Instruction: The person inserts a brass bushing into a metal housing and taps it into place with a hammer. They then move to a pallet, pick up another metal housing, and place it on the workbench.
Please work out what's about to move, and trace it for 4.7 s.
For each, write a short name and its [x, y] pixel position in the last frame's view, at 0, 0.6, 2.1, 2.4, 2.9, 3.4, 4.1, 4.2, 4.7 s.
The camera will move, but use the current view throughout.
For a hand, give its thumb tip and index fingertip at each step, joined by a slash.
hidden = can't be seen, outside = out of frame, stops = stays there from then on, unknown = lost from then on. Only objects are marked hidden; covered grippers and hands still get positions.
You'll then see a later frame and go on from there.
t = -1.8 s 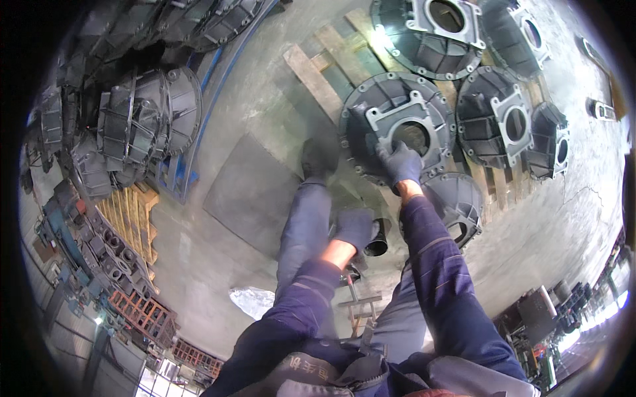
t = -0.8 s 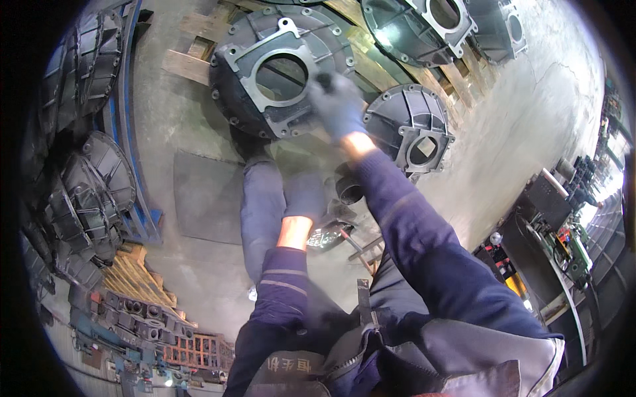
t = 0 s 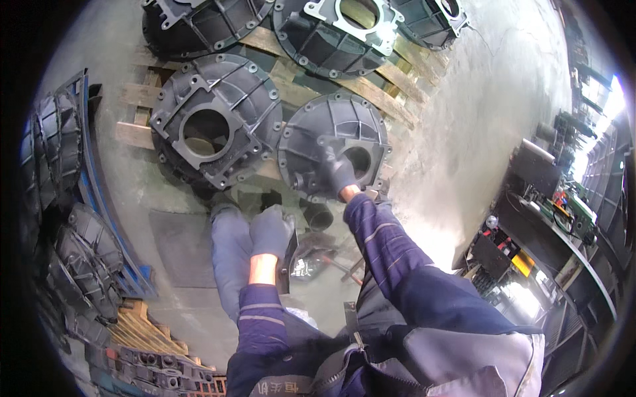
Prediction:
dark ribbed metal housing: [204, 20] [204, 20] outside outside outside outside outside outside outside
dark ribbed metal housing: [336, 30] [336, 30] [333, 18] [334, 14] [333, 15] [333, 14] [319, 11] [322, 14] [336, 14]
left hand: [292, 217]/[283, 215] [291, 214]/[282, 211] [233, 10]/outside [236, 2]/[213, 4] [213, 11]/[190, 9] [212, 9]/[192, 7] [206, 6]/[186, 6] [206, 2]/[187, 0] [326, 32]/[307, 13]
right hand: [326, 151]/[329, 159] [322, 149]/[327, 161] [312, 7]/[335, 21] [314, 9]/[337, 25] [315, 12]/[338, 28] [317, 12]/[338, 27] [290, 6]/[311, 23] [291, 5]/[309, 21] [366, 44]/[376, 42]

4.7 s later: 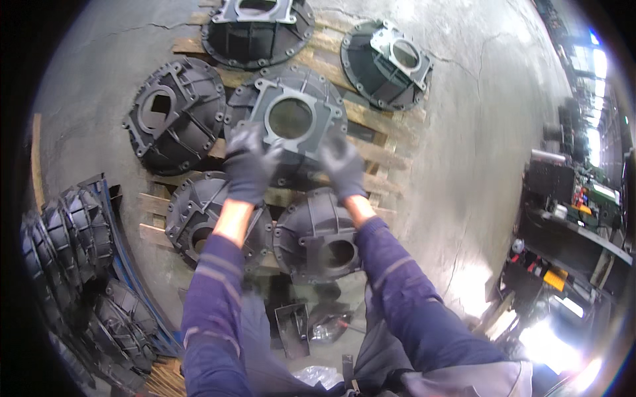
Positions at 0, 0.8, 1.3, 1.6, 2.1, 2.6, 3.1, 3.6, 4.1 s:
dark ribbed metal housing: [286, 124] [287, 116] [284, 121] [286, 119] [290, 131] [287, 138] stops
dark ribbed metal housing: [386, 66] [384, 65] [370, 61] [358, 56] [360, 56] stops
left hand: [281, 146]/[261, 131] [331, 133]/[304, 145] [319, 144]/[304, 149] [325, 140]/[299, 148] [327, 130]/[295, 136] [199, 264]/[179, 254] outside outside outside
right hand: [322, 144]/[334, 135] [372, 44]/[389, 54] [356, 42]/[371, 54] [338, 37]/[351, 40] [394, 152]/[400, 148] [448, 288]/[445, 286] [473, 232]/[462, 225] [463, 265]/[453, 257] [386, 385]/[384, 377]

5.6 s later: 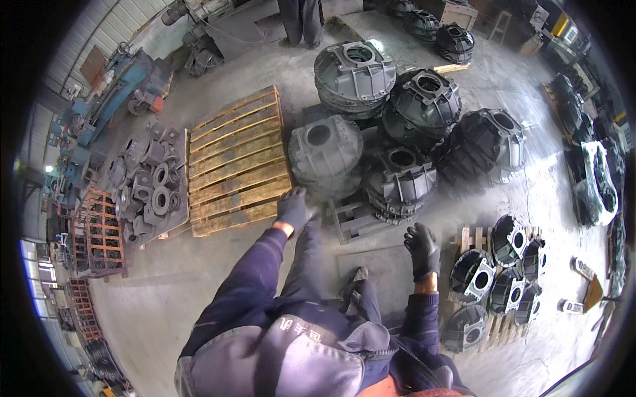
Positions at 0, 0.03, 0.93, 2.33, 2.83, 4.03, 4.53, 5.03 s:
dark ribbed metal housing: [355, 71] [355, 71] [355, 73] [379, 287] [391, 287] [389, 260] stops
dark ribbed metal housing: hidden hidden hidden [356, 86] [356, 86] [352, 79] [369, 145] [378, 299]
left hand: [314, 210]/[304, 191] [318, 200]/[308, 182] [337, 173]/[333, 169] [324, 158]/[319, 148] [328, 151]/[325, 142] [334, 163]/[333, 167] [332, 160]/[324, 158] [328, 148]/[322, 145]
right hand: [423, 228]/[416, 224] [422, 222]/[415, 218] [351, 48]/[356, 58] [396, 276]/[394, 287] [391, 287]/[392, 296] [356, 67]/[358, 77] [400, 140]/[396, 139] [394, 293]/[388, 305]

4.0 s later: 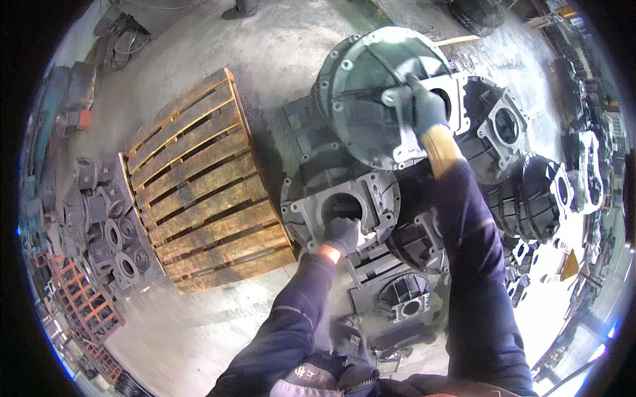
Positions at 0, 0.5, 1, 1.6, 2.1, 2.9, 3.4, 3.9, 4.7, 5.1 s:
dark ribbed metal housing: [397, 97] [451, 291] [405, 341] [411, 305] [408, 301] [408, 301] [408, 301] [408, 301] hidden hidden
dark ribbed metal housing: [494, 129] [494, 129] [494, 129] [494, 129] [494, 129] [481, 150] [472, 306] [423, 330] [438, 318] [438, 318]
dark ribbed metal housing: [422, 238] [422, 238] [422, 238] [422, 238] [422, 238] [422, 238] [422, 238] [422, 238] [422, 238] [431, 219]
left hand: [358, 228]/[354, 231] [352, 221]/[338, 213] [344, 201]/[331, 190] [353, 215]/[341, 204] [360, 231]/[341, 226] [351, 233]/[343, 226] [353, 218]/[331, 211] [333, 200]/[324, 189] [354, 222]/[338, 213] [356, 227]/[333, 220]
right hand: [408, 76]/[404, 90] [492, 293]/[482, 276] [419, 336]/[413, 342] [416, 310]/[415, 310] [476, 204]/[476, 200] [486, 152]/[488, 157] [509, 303]/[501, 299] [431, 330]/[431, 334] [437, 286]/[438, 280] [425, 200]/[428, 207]

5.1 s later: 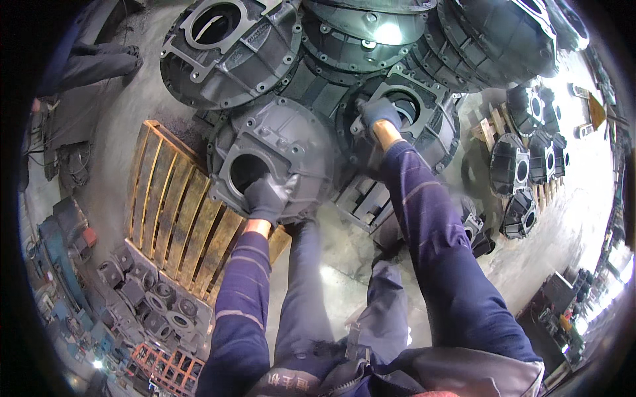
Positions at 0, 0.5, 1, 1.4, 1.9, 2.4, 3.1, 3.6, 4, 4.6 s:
dark ribbed metal housing: [399, 119] [423, 135] [469, 231] [454, 232] [447, 229] [426, 226] [426, 226] [426, 226] [426, 226] hidden
dark ribbed metal housing: hidden [378, 126] [378, 126] [378, 126] [378, 126] [378, 126] [397, 136] [469, 224] [462, 244] [459, 240]
left hand: [297, 177]/[274, 184] [291, 175]/[271, 180] [269, 165]/[256, 163] [253, 163]/[246, 157] [265, 153]/[258, 150] [283, 177]/[266, 178] [290, 175]/[270, 180] [274, 164]/[262, 153] [259, 161]/[248, 155] [271, 170]/[257, 167]
right hand: [361, 102]/[377, 108] [449, 126]/[449, 130] [495, 226]/[495, 229] [460, 237]/[461, 243] [458, 233]/[459, 234] [418, 130]/[424, 128] [408, 116]/[413, 126] [508, 221]/[509, 214] [482, 242]/[474, 248] [481, 229]/[483, 228]

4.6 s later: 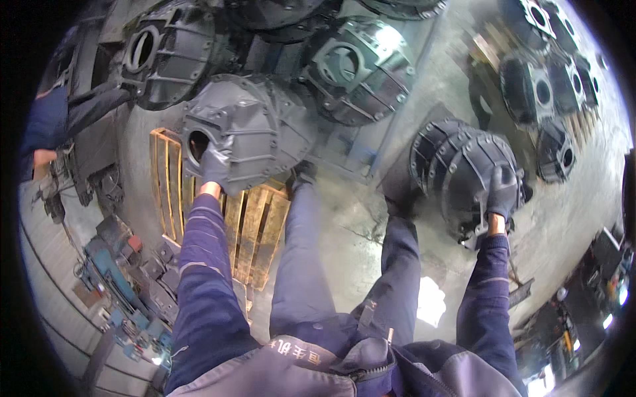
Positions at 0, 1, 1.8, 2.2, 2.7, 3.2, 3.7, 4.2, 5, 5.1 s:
grey ribbed metal housing: [234, 129] [234, 129] [234, 133] [237, 130] [271, 164] [423, 292] [458, 311] [503, 311] [535, 257] [538, 252]
left hand: [230, 139]/[222, 140] [248, 145]/[234, 152] [227, 226]/[221, 227] [243, 263]/[243, 263] [253, 224]/[244, 214] [413, 331]/[408, 317] [462, 355]/[464, 342] [504, 348]/[500, 341] [545, 293]/[540, 291] [548, 288]/[542, 288]
right hand: [494, 165]/[498, 163] [330, 86]/[346, 79] [198, 158]/[216, 149] [202, 161]/[225, 155] [294, 145]/[300, 132] [442, 312]/[432, 298] [453, 323]/[456, 312] [506, 324]/[503, 317] [542, 276]/[542, 271] [541, 274]/[542, 267]

